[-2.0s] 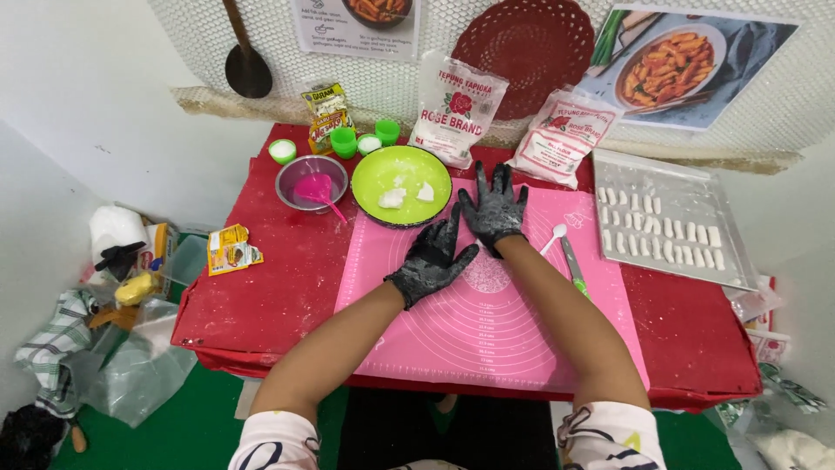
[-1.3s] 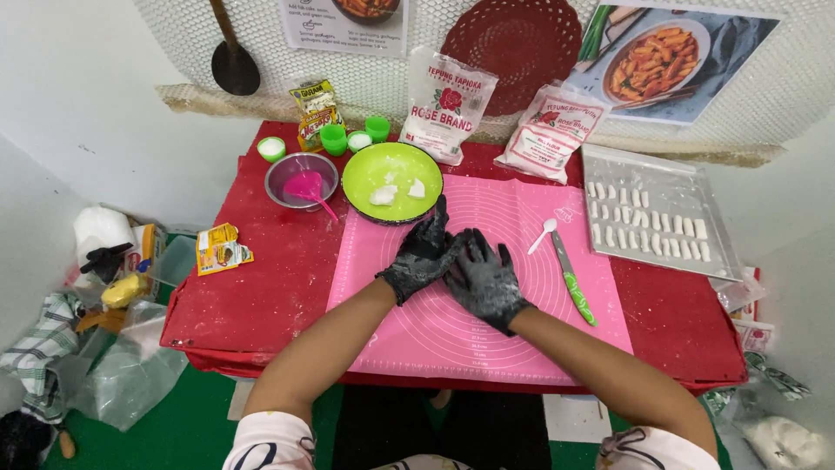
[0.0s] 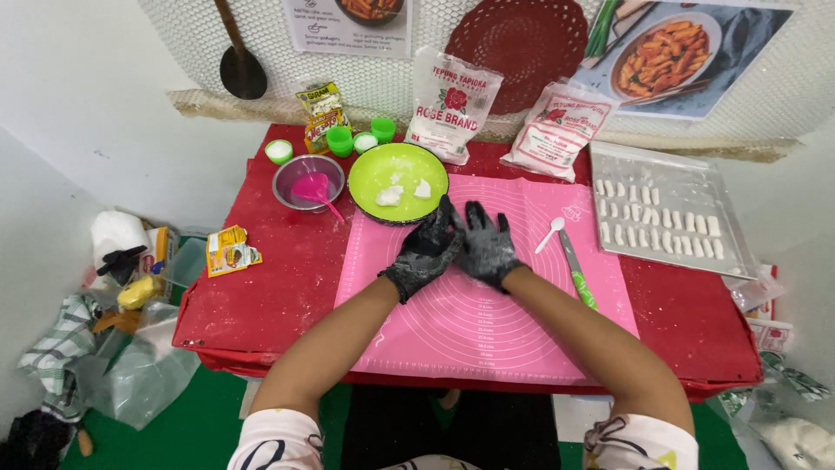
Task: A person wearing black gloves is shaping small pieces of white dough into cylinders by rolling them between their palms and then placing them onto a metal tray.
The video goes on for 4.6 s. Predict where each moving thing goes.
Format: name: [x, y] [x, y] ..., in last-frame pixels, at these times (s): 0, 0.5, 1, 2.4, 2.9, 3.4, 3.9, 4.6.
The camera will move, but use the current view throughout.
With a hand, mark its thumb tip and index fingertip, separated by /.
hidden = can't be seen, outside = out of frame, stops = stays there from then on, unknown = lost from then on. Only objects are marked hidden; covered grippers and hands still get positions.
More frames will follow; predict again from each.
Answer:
white dough roll: hidden hidden hidden [477, 252] [476, 240] [475, 230] stops
left hand: [458, 241]/[455, 222] [457, 240]/[455, 218] [464, 237]/[457, 218] [422, 219]/[436, 207] [444, 234]/[451, 216] [419, 219]/[433, 206] [419, 216]/[434, 204] [419, 210]/[431, 197]
right hand: [448, 253]/[449, 210] [456, 244]/[452, 205] [448, 190]/[463, 161] [452, 204]/[468, 172] [452, 236]/[461, 196] [456, 189]/[470, 161] [466, 256]/[455, 224] [455, 189]/[463, 156]

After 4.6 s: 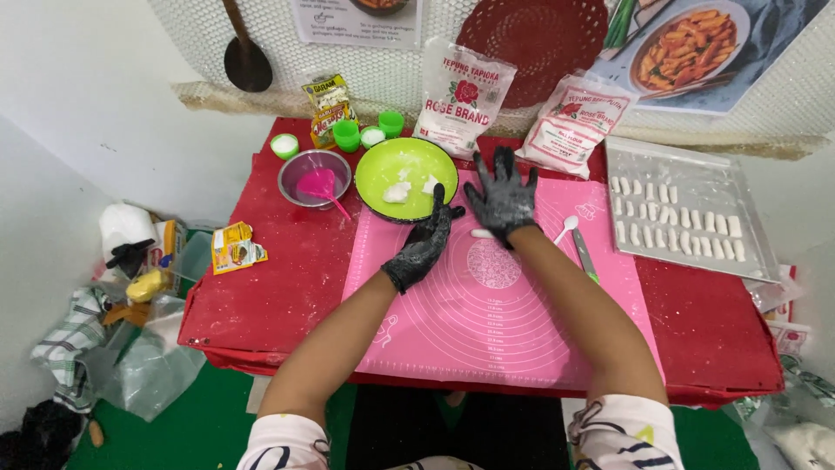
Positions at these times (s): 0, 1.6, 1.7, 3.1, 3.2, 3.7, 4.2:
white dough roll: [483, 234] [476, 241] [475, 246] [470, 247] stops
left hand: [426, 211]/[438, 198] [430, 217]/[442, 205] [442, 216]/[452, 207] [425, 228]/[433, 210] [424, 226]/[434, 207] [420, 216]/[441, 203] [424, 228]/[429, 211]
right hand: [463, 189]/[472, 156] [452, 197]/[460, 161] [454, 208]/[467, 174] [451, 205]/[468, 169] [450, 213]/[466, 177] [466, 272]/[472, 228] [449, 214]/[459, 172]

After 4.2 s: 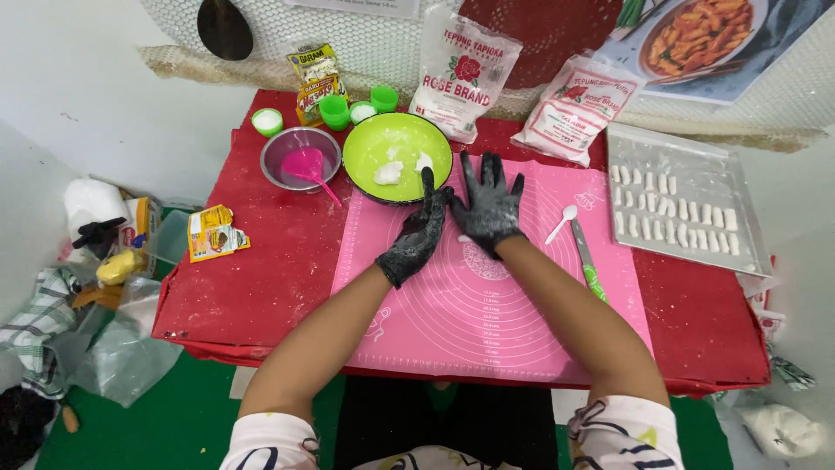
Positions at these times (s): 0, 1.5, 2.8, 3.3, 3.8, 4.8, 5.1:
white dough roll: [465, 239] hidden [459, 241] hidden hidden [488, 273] [480, 267]
left hand: [421, 212]/[426, 194] [451, 226]/[461, 204] [449, 210]/[448, 195] [441, 210]/[445, 186] [434, 198]/[446, 185] [422, 197]/[438, 178] [423, 204]/[434, 179]
right hand: [448, 198]/[460, 154] [449, 214]/[457, 158] [442, 197]/[462, 153] [444, 243]/[458, 195] [441, 229]/[452, 183] [502, 251]/[500, 207] [456, 257]/[455, 212]

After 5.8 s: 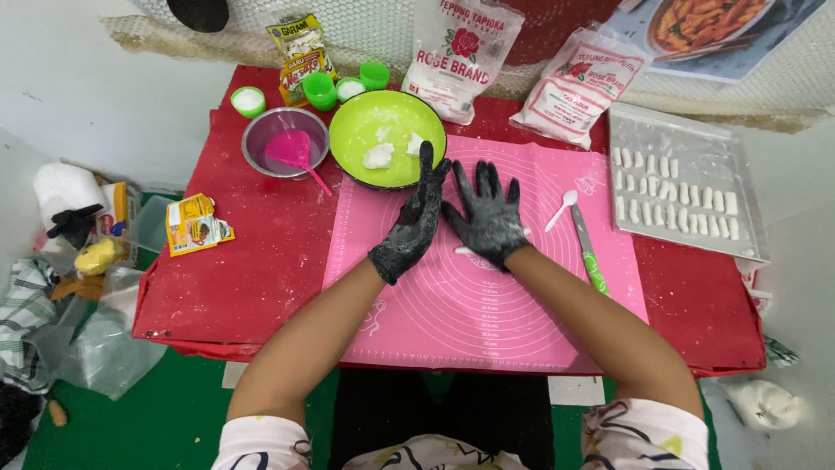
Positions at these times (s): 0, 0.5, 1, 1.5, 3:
white dough roll: [470, 251] [466, 245] [463, 240] [464, 266] [467, 275]
left hand: [421, 189]/[438, 166] [423, 196]/[434, 168] [410, 190]/[420, 163] [411, 189]/[421, 164] [427, 187]/[444, 160]
right hand: [443, 207]/[455, 161] [465, 274]/[470, 224] [436, 201]/[445, 154] [442, 236]/[455, 187] [452, 254]/[480, 196]

